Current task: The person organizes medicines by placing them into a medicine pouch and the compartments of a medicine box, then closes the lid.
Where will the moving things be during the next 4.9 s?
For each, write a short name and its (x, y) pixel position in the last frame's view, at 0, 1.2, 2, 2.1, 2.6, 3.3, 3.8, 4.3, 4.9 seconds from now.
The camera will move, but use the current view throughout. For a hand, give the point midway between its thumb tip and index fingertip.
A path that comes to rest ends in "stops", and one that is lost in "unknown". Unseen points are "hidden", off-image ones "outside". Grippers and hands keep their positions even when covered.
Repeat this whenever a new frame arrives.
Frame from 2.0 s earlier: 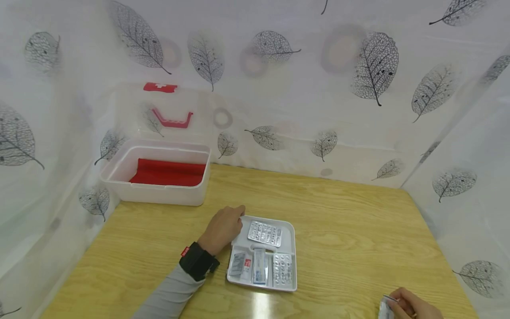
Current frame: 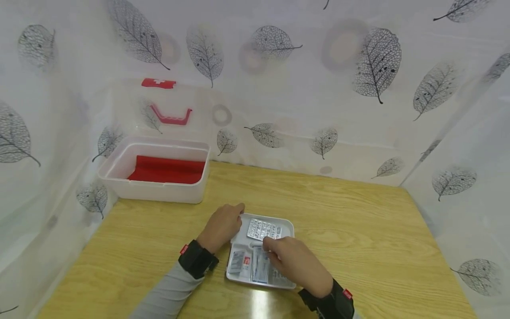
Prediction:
small silver-blue medicine sachet: (262, 265) (261, 266) (261, 266) (261, 266) (233, 230) (181, 191) (160, 159) (157, 157) (156, 160)
white compartment tray with medicines: (261, 251) (261, 251) (263, 252) (263, 250) (224, 219) (176, 187) (152, 154) (147, 155) (145, 159)
left hand: (241, 218) (252, 223) (254, 249) (252, 248) (214, 224) (160, 189) (140, 159) (137, 158) (135, 163)
right hand: (267, 255) (283, 235) (293, 225) (292, 225) (267, 217) (218, 194) (194, 188) stops

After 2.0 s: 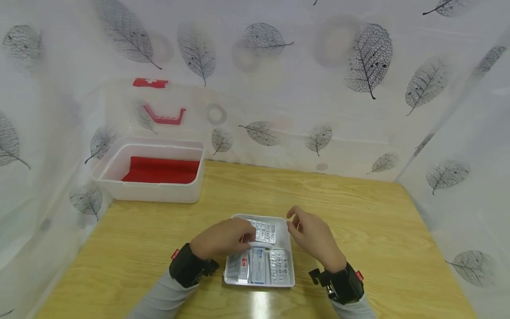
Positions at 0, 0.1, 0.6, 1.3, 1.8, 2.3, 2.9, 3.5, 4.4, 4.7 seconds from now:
small silver-blue medicine sachet: (257, 265) (257, 264) (228, 228) (175, 191) (154, 160) (150, 157) (150, 160) (150, 161) (150, 161) (159, 165)
white compartment tray with medicines: (259, 250) (259, 248) (219, 218) (170, 187) (145, 155) (140, 155) (139, 159) (139, 160) (139, 160) (145, 164)
left hand: (250, 247) (247, 247) (209, 223) (153, 190) (133, 160) (130, 159) (129, 164) (130, 161) (107, 153) (112, 157)
right hand: (288, 222) (287, 222) (262, 215) (213, 193) (188, 188) (187, 185) (185, 187) (185, 187) (186, 187) (195, 190)

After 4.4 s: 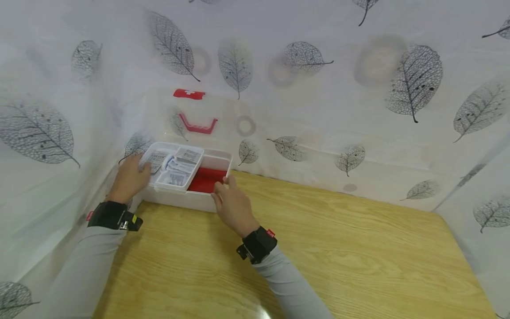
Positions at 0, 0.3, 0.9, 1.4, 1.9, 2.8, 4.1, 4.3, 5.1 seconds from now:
small silver-blue medicine sachet: (181, 167) (188, 171) (222, 189) (250, 209) (269, 222) (290, 232) (290, 232) (290, 232) hidden
white compartment tray with medicines: (171, 165) (176, 169) (207, 188) (234, 207) (251, 219) (271, 232) stops
translucent first-aid box with hinged lid and red handle: (186, 179) (191, 183) (224, 204) (251, 223) (269, 234) (290, 243) stops
left hand: (143, 156) (147, 160) (178, 180) (203, 197) (221, 207) (244, 191) (248, 187) (249, 190) (250, 224)
right hand: (213, 196) (222, 200) (261, 227) (295, 257) (314, 277) (353, 220) (350, 209) (351, 211) (354, 233)

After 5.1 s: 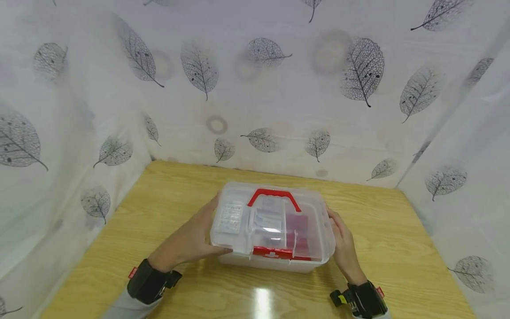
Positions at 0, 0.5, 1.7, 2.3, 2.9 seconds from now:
white compartment tray with medicines: (249, 226) (249, 226) (249, 226) (251, 223) (252, 209)
translucent first-aid box with hinged lid and red handle: (272, 228) (276, 227) (276, 228) (275, 225) (274, 210)
left hand: (229, 218) (245, 228) (249, 244) (250, 240) (252, 220)
right hand: (326, 213) (327, 213) (325, 213) (325, 207) (321, 194)

